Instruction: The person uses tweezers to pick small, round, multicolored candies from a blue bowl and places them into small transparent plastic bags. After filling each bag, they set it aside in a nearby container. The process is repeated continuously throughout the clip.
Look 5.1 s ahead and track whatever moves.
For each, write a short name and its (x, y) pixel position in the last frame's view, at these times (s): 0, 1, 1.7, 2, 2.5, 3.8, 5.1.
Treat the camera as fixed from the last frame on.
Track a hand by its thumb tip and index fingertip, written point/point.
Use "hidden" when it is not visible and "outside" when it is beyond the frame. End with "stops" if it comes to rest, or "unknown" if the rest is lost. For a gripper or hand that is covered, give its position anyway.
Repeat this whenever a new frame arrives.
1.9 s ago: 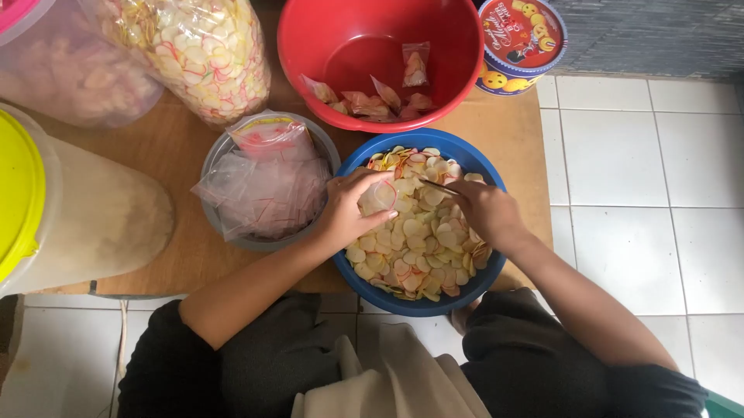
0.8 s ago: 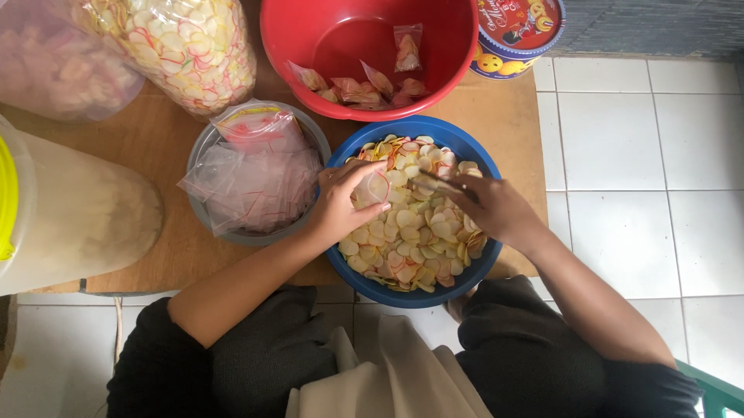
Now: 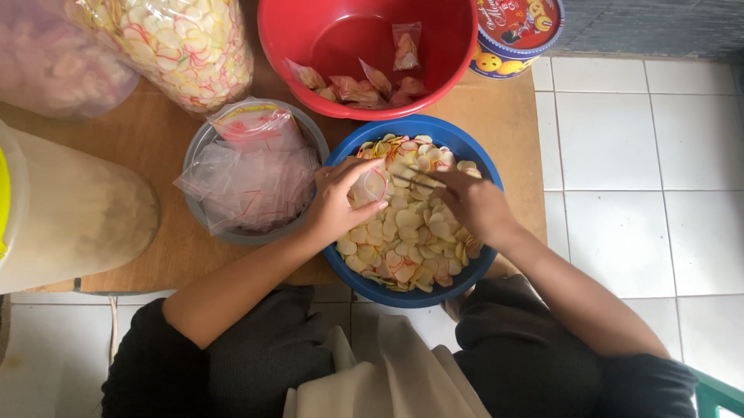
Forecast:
metal tweezers: (423, 180) (406, 196) (433, 179) (422, 183) (428, 174) (420, 183) (419, 198)
right hand: (439, 190)/(427, 173) (427, 204)/(415, 192) (444, 192)/(443, 177) (434, 196)/(431, 184) (449, 184)/(441, 176) (435, 193)/(428, 182) (447, 202)/(432, 196)

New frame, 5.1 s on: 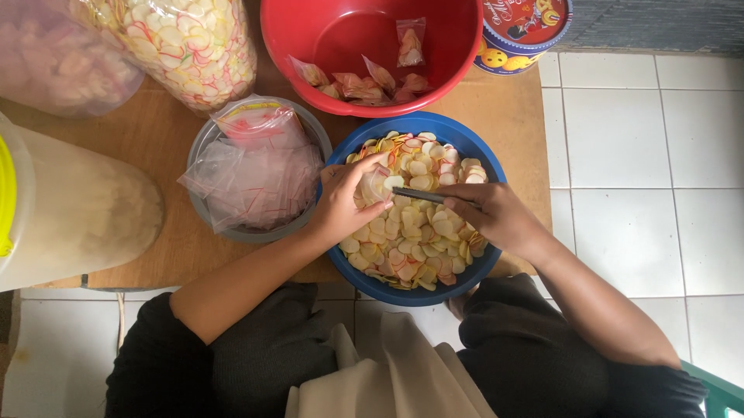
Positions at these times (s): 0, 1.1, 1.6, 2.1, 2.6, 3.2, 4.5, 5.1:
metal tweezers: (423, 195) (437, 183) (418, 187) (433, 178) (413, 171) (421, 160) (424, 176) (422, 163)
small clear plastic bag: (373, 186) (375, 188) (374, 187) (365, 185) (365, 181) stops
left hand: (390, 204)/(382, 153) (385, 206)/(383, 156) (386, 203)/(382, 156) (378, 198)/(368, 154) (379, 195)/(372, 153) (368, 193)/(361, 145) (376, 191)/(369, 144) (375, 193)/(367, 144)
right hand: (452, 199)/(436, 193) (454, 185)/(451, 181) (442, 192)/(432, 184) (448, 188)/(444, 181) (426, 181)/(424, 172) (445, 172)/(433, 161) (435, 189)/(433, 179) (444, 172)/(435, 163)

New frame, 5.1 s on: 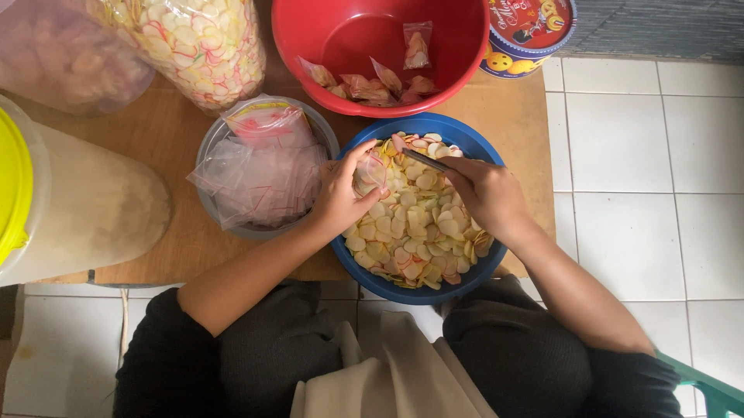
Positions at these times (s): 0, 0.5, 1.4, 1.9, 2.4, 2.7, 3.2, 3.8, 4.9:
metal tweezers: (428, 160) (418, 174) (430, 172) (405, 176) (404, 178) (402, 178) (403, 179) (438, 156) (414, 186)
small clear plastic bag: (370, 173) (370, 173) (366, 173) (368, 177) (372, 178) (377, 183) (377, 190) (377, 190) (372, 195)
left hand: (382, 190)/(375, 141) (383, 190)/(374, 143) (382, 189)/(371, 143) (383, 190)/(374, 145) (387, 198)/(377, 152) (385, 198)/(380, 167) (389, 206)/(382, 184) (396, 209)/(390, 174) (392, 220)/(387, 165)
right hand: (450, 170)/(441, 161) (440, 186)/(431, 174) (445, 177)/(443, 173) (428, 185)/(420, 175) (425, 187)/(421, 178) (425, 187)/(419, 178) (423, 187)/(417, 175) (447, 178)/(448, 163) (439, 187)/(423, 180)

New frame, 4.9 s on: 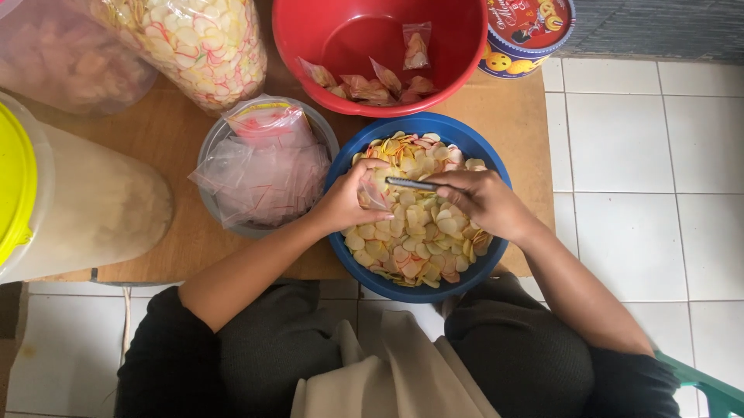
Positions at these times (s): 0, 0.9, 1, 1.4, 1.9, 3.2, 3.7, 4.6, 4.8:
metal tweezers: (414, 183) (443, 155) (444, 155) (432, 169) (407, 200) (424, 167) (418, 173) (430, 160) (444, 170)
small clear plastic bag: (372, 193) (373, 194) (373, 193) (372, 192) (372, 191) (369, 176) (370, 182) (376, 184) (376, 186)
left hand: (393, 217)/(388, 163) (388, 218)/(389, 166) (388, 218)/(388, 167) (390, 214)/(388, 161) (391, 218)/(390, 164) (380, 189)/(372, 146) (369, 186)/(377, 152) (365, 172)/(367, 170) (368, 173)/(369, 168)
right hand: (438, 184)/(422, 177) (455, 168)/(454, 162) (458, 169)/(455, 162) (458, 175)/(445, 170) (434, 198)/(417, 195) (435, 178)/(434, 171) (439, 178)/(427, 169) (443, 172)/(442, 156) (455, 187)/(454, 171)

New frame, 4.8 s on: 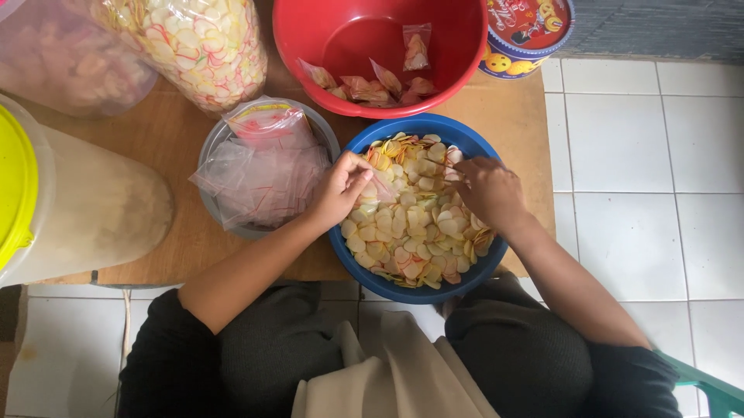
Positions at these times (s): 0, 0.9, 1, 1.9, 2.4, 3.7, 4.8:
metal tweezers: (446, 170) hidden hidden hidden hidden (457, 188) hidden
small clear plastic bag: (379, 186) (390, 141) (385, 89) (397, 76) (411, 74) stops
small clear plastic bag: hidden hidden hidden hidden (273, 115) (345, 125) (408, 171)
left hand: (370, 173)/(372, 168) (384, 129)/(388, 122) (376, 81)/(383, 74) (377, 58)/(383, 50) (277, 118)/(275, 99) (342, 138)/(322, 115) (411, 203)/(418, 146)
right hand: (457, 187)/(456, 171) (399, 129)/(394, 124) (398, 78)/(394, 75) (413, 66)/(413, 62) (319, 119)/(309, 117) (348, 152)/(351, 152) (421, 166)/(426, 162)

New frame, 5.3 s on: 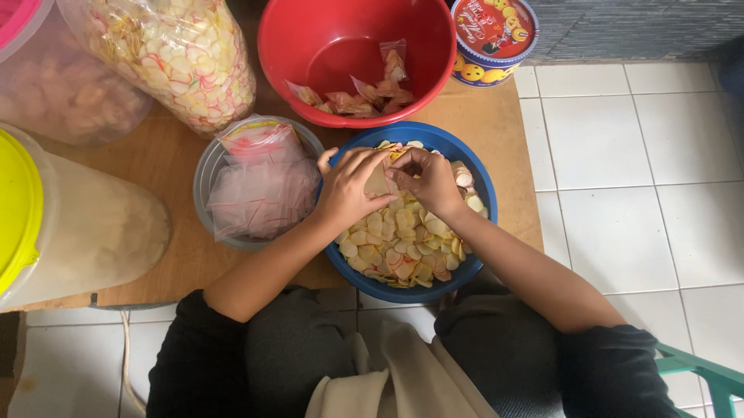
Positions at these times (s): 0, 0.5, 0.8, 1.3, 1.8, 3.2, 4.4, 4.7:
metal tweezers: hidden (416, 175) (413, 172) (393, 185) (405, 167) (408, 170) (400, 168) (414, 184)
small clear plastic bag: (381, 180) (368, 178) (363, 176) stops
left hand: (390, 198)/(388, 152) (380, 190)/(376, 150) (377, 188)/(371, 150) stops
right hand: (389, 174)/(391, 166) (430, 184)/(434, 172) (431, 176)/(435, 171) (404, 194)/(406, 189) (422, 176)/(422, 173) (426, 180)/(426, 178) (422, 180)/(422, 176) (425, 191)/(434, 186)

